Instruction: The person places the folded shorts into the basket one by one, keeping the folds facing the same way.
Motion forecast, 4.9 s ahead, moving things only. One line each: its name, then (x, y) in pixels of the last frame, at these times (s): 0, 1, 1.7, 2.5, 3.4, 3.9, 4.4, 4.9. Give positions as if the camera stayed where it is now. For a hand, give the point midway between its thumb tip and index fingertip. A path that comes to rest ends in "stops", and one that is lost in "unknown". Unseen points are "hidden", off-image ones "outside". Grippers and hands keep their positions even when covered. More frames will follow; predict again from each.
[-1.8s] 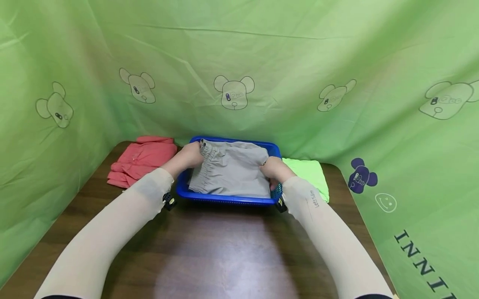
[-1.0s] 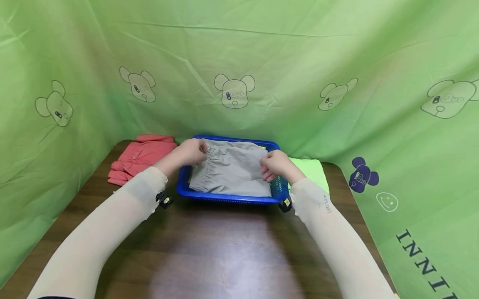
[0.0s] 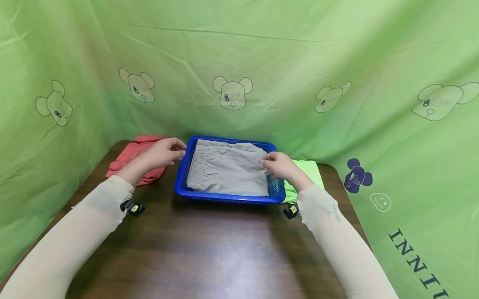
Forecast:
coral pink shorts: (139, 154) (139, 154) (145, 160) (146, 163) (145, 190) (142, 206) (149, 220) (166, 230)
left hand: (189, 151) (145, 168) (132, 164) (139, 178) (137, 210) (136, 229) (147, 239) (168, 245)
right hand: (266, 161) (250, 166) (185, 180) (148, 199) (147, 205) (147, 223) (157, 235) (178, 243)

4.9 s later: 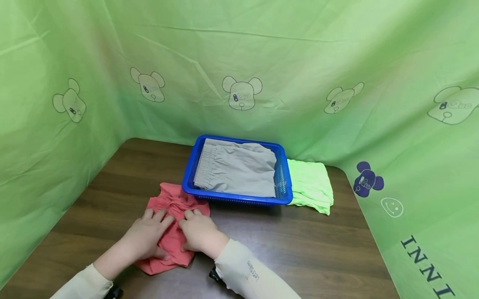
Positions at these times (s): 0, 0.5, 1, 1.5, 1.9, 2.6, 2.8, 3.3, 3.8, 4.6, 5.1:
coral pink shorts: (173, 228) (192, 234) (208, 226) (215, 229) (222, 233) (225, 234) (224, 234) (224, 233) (225, 231) (225, 226) (229, 209)
left hand: (174, 242) (194, 245) (208, 234) (203, 215) (207, 215) (211, 220) (215, 222) (219, 213) (217, 212) (211, 199) (213, 181)
right hand: (184, 240) (204, 248) (219, 239) (232, 240) (245, 233) (254, 228) (256, 227) (248, 219) (247, 214) (251, 205) (259, 192)

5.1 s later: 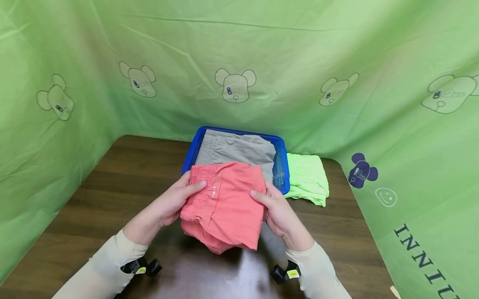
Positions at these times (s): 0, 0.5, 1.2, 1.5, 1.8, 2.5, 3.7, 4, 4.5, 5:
coral pink shorts: (225, 204) (230, 188) (231, 159) (230, 152) (233, 155) (236, 157) stops
left hand: (209, 177) (212, 161) (218, 136) (219, 131) (224, 135) (226, 144) (216, 158) (218, 154) (221, 147) (212, 151)
right hand: (255, 186) (259, 170) (257, 143) (256, 141) (256, 144) (260, 156) (263, 171) (263, 170) (265, 161) (261, 168)

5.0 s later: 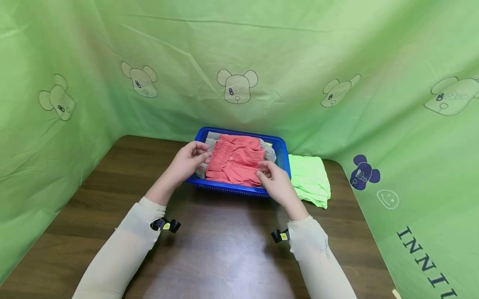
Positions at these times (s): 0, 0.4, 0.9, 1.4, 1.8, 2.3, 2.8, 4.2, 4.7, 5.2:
neon green shorts: (309, 179) (309, 179) (309, 179) (309, 179) (309, 179) (309, 179) (309, 179) (310, 180) (313, 192) (315, 204)
left hand: (213, 152) (210, 157) (226, 174) (211, 162) (213, 141) (287, 186) (311, 209) (308, 204) (308, 215) (306, 227)
right hand: (262, 169) (261, 179) (271, 188) (295, 179) (318, 173) (331, 174) (337, 178) (324, 192) (330, 208) (334, 221)

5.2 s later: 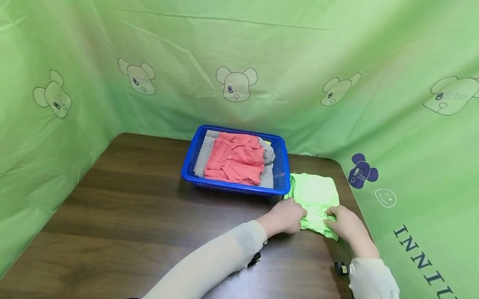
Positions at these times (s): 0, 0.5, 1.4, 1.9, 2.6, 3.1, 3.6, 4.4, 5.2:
neon green shorts: (314, 203) (314, 206) (309, 216) (309, 220) (299, 234) (284, 234) (269, 232) (242, 228) (234, 227)
left hand: (305, 225) (303, 225) (301, 234) (300, 242) (289, 258) (275, 255) (261, 253) (233, 247) (210, 214)
right hand: (332, 220) (332, 223) (330, 235) (329, 241) (320, 255) (304, 255) (289, 252) (261, 244) (261, 222)

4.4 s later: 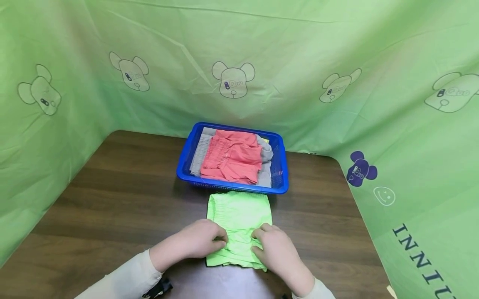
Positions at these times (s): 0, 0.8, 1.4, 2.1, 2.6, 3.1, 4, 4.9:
neon green shorts: (239, 228) (231, 228) (232, 227) (232, 228) (232, 228) (231, 227) stops
left hand: (230, 249) (206, 214) (211, 217) (215, 218) (217, 212) (220, 213) (219, 209) (214, 199)
right hand: (258, 245) (259, 223) (266, 217) (262, 226) (262, 220) (258, 219) (258, 218) (262, 211)

